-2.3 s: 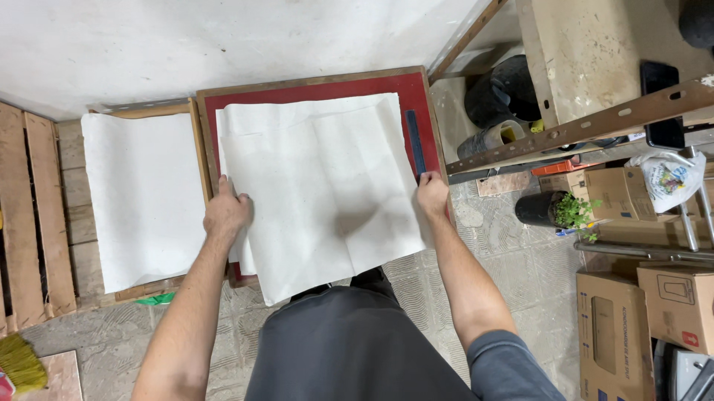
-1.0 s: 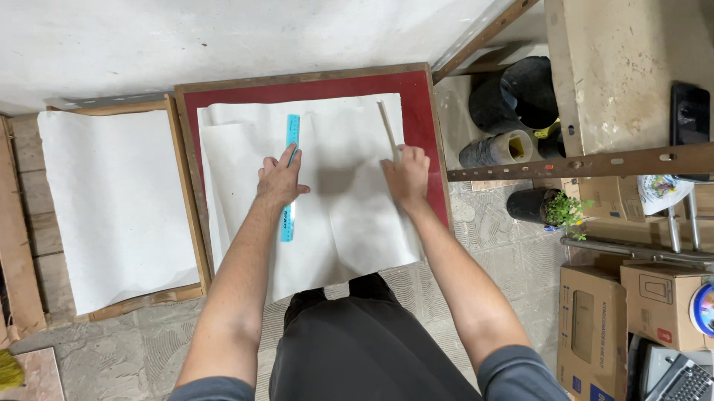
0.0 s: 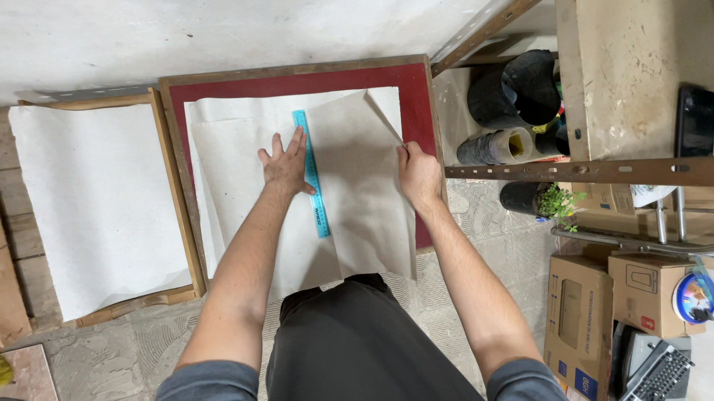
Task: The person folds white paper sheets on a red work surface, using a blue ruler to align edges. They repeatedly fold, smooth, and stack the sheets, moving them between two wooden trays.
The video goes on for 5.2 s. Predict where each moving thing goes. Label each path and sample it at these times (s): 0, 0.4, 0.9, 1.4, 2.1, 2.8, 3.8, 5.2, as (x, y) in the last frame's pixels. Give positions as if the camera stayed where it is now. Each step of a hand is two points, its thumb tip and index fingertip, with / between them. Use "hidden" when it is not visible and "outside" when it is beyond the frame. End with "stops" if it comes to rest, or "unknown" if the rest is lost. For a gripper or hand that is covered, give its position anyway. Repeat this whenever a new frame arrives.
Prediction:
blue plastic ruler: (311, 174) (312, 175) (312, 174) (311, 174) (310, 173) (308, 163) (319, 207) (318, 208)
creased off-white paper sheet: (296, 200) (290, 200) (260, 202) (257, 203) (253, 203) (250, 199) stops
off-white paper half sheet: hidden hidden (352, 185) (364, 190) (367, 191) (374, 177) (368, 184) (369, 185)
left hand: (315, 195)/(303, 137) (316, 197)/(303, 139) (314, 197)/(302, 138) (313, 196)/(302, 139) (315, 195)/(300, 139) (319, 212)/(307, 164) (330, 248)/(316, 195) (328, 244)/(317, 189)
right hand: (401, 148)/(404, 155) (389, 163)/(392, 172) (378, 179)/(381, 183) (397, 178)/(404, 184) (393, 207)/(403, 202) (409, 189)/(414, 192) (400, 181)/(410, 190) (399, 170)/(405, 178)

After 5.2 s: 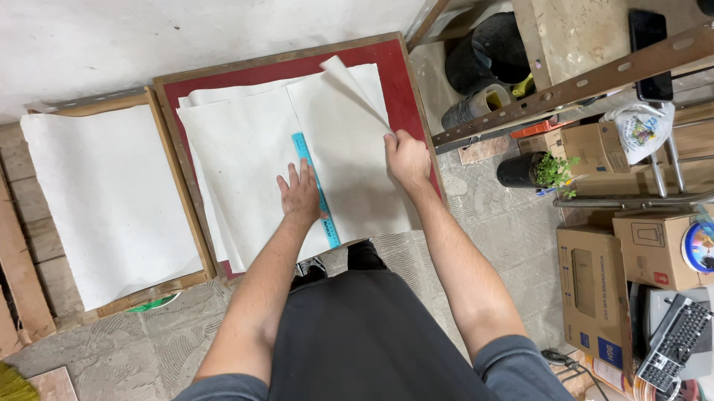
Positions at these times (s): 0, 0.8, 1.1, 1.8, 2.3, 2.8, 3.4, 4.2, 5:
blue plastic ruler: (316, 190) (317, 190) (317, 191) (317, 191) (317, 192) (319, 190) (323, 187) (330, 183) (330, 183)
creased off-white paper sheet: (248, 178) (247, 179) (247, 181) (246, 180) (246, 181) (248, 179) (236, 182) (252, 183) (280, 153)
off-white paper half sheet: (359, 156) (360, 161) (363, 161) (365, 156) (379, 163) (406, 158) (330, 167) (262, 180) (285, 145)
left hand: (327, 219)/(311, 168) (327, 219)/(309, 167) (329, 221)/(313, 179) (331, 227)/(315, 185) (332, 228)/(315, 184) (334, 227)/(317, 183) (299, 173)/(285, 166) (226, 207)/(209, 196) (214, 198)/(215, 194)
right hand: (386, 136)/(393, 146) (395, 166)/(402, 170) (405, 184)/(409, 186) (403, 180)/(413, 190) (416, 189)/(423, 191) (450, 178)/(451, 178) (376, 182)/(378, 182) (303, 191)/(318, 173) (314, 154)/(309, 139)

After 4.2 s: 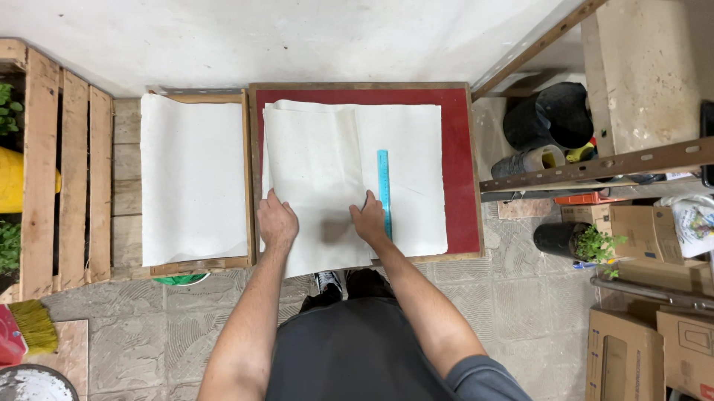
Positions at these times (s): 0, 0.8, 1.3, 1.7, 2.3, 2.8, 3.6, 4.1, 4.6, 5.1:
creased off-white paper sheet: (312, 187) (349, 164) (338, 232) (265, 213) (167, 176) (185, 174) (185, 177) (191, 174) (193, 171) (199, 172)
off-white paper half sheet: (319, 187) (355, 160) (341, 231) (268, 212) (168, 176) (186, 174) (186, 177) (192, 174) (194, 171) (199, 172)
left hand: (284, 203)/(272, 191) (281, 191)/(284, 188) (265, 198)/(276, 189) (227, 211)/(201, 185) (141, 194)/(112, 164) (173, 197)/(169, 176) (184, 216)/(185, 192) (175, 212)/(176, 188) (210, 203)/(217, 189) (245, 166)/(244, 140)
right hand: (353, 206)/(369, 192) (375, 173)/(373, 159) (370, 190)/(366, 178) (309, 175)/(306, 147) (241, 219)/(238, 196) (223, 229)/(224, 212) (196, 227)/(204, 197) (217, 226)/(220, 205) (207, 211)/(233, 201) (220, 240)/(225, 226)

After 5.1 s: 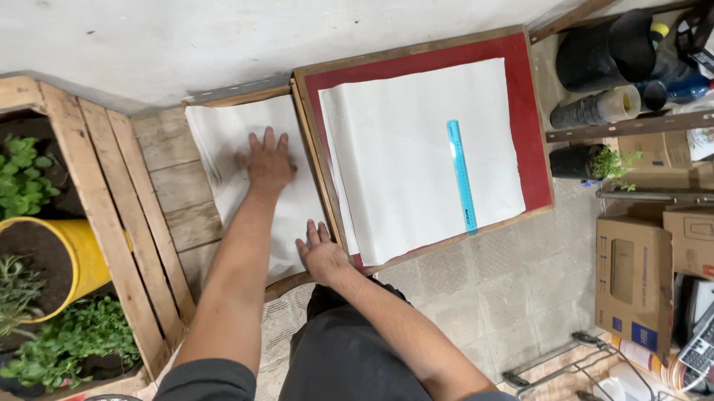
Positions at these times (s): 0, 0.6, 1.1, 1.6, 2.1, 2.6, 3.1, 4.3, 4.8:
blue plastic ruler: (462, 177) (462, 177) (462, 177) (462, 177) (455, 174) (451, 178) (445, 164) (468, 174) (494, 149)
large white paper sheet: (422, 159) (422, 159) (427, 164) (436, 170) (446, 171) (450, 174) (440, 168) (427, 114) (417, 106)
left hand: (295, 166)/(285, 136) (322, 161)/(316, 153) (368, 216)/(355, 211) (376, 215)/(363, 208) (414, 207)/(384, 205) (387, 218)/(348, 212) (378, 211)/(360, 198) (432, 135)/(432, 106) (431, 110)/(426, 107)
right hand: (300, 255)/(296, 237) (346, 213)/(347, 206) (419, 229)/(424, 197) (430, 245)/(426, 208) (445, 204)/(447, 190) (463, 203)/(468, 179) (458, 200)/(456, 191) (484, 210)/(479, 210) (509, 180)/(503, 174)

